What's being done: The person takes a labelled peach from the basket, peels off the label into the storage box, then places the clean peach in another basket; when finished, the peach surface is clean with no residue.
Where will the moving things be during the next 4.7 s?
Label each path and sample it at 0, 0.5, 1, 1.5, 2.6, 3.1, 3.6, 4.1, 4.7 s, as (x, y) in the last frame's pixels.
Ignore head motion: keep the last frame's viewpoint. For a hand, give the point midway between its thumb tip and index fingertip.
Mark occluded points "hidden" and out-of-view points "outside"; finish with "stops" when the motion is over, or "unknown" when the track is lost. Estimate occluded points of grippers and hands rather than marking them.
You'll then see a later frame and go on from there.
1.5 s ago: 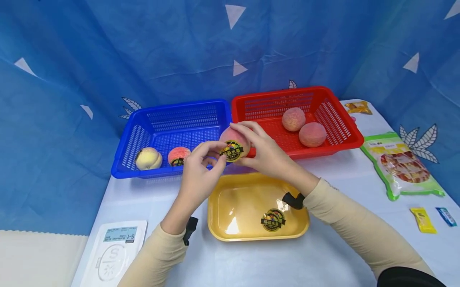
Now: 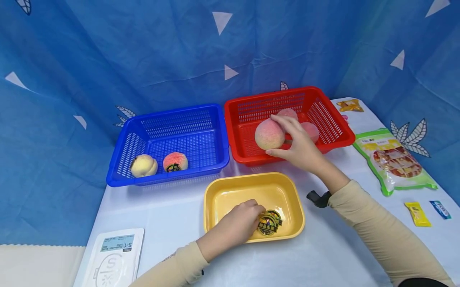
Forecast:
large pink peach: (270, 134) (290, 119) (290, 116) (278, 134) hidden (277, 132) stops
left hand: (261, 218) (238, 159) (239, 151) unknown
right hand: (269, 134) (292, 116) (292, 112) (276, 133) (246, 131) (195, 147) (175, 156) (176, 158) (172, 160)

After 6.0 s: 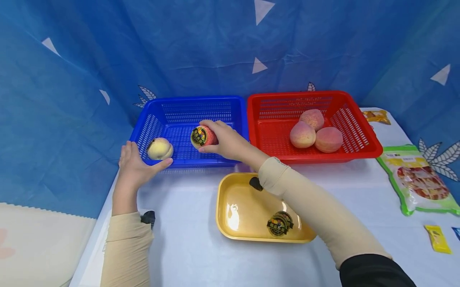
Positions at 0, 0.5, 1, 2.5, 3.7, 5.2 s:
small red peach: (204, 136) (225, 138) (236, 140) (255, 141) (284, 140) (275, 126)
black and gold fruit label: (199, 136) (223, 137) (234, 141) (249, 157) (280, 223) (278, 226)
right hand: (197, 137) (219, 139) (231, 142) (252, 143) (281, 141) (273, 124)

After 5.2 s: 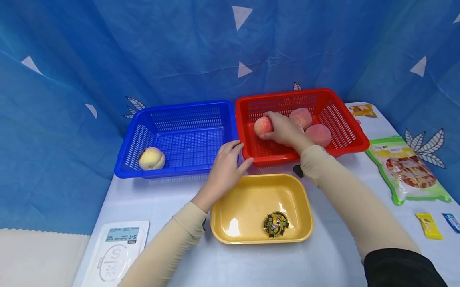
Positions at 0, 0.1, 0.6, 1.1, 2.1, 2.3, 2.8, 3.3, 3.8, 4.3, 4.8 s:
pale yellow peach: (152, 159) (152, 159) (152, 159) (152, 159) (152, 159) (152, 159) (149, 158) (148, 160) (150, 160) (152, 161) (163, 159)
black and gold fruit label: hidden hidden hidden hidden hidden hidden hidden (142, 153) (149, 152) (153, 155) (162, 155)
right hand: (262, 125) (262, 125) (263, 123) (258, 121) (168, 146) (157, 148) (148, 152) (150, 158) (153, 155) (153, 160) (162, 158)

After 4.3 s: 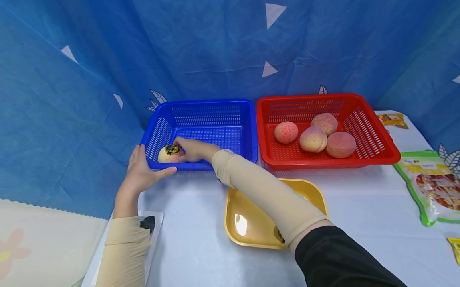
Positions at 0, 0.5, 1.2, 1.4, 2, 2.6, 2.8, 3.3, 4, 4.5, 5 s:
pale yellow peach: (171, 155) (182, 154) (190, 152) (192, 149) (209, 140) (233, 146) (238, 147) (244, 149) (247, 149) (250, 150) (254, 150)
black and gold fruit label: (172, 149) (181, 150) (187, 149) (189, 145) (206, 138) (230, 145) (236, 147) (241, 150) (243, 152) (245, 153) (249, 156)
left hand: (154, 155) (154, 155) (154, 155) (155, 155) (155, 155) (163, 147) (190, 138) (236, 151) (240, 152) (241, 155) (246, 157)
right hand: (172, 154) (181, 153) (186, 152) (187, 148) (205, 140) (227, 145) (234, 147) (240, 150) (241, 151) (243, 152) (249, 152)

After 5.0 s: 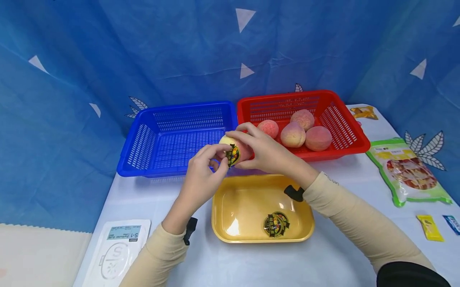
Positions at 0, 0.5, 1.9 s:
pale yellow peach: (235, 148) (251, 142) (281, 138)
black and gold fruit label: (231, 155) (248, 179) (267, 220)
left hand: (228, 156) (244, 181) (254, 181)
right hand: (230, 151) (248, 144) (280, 137)

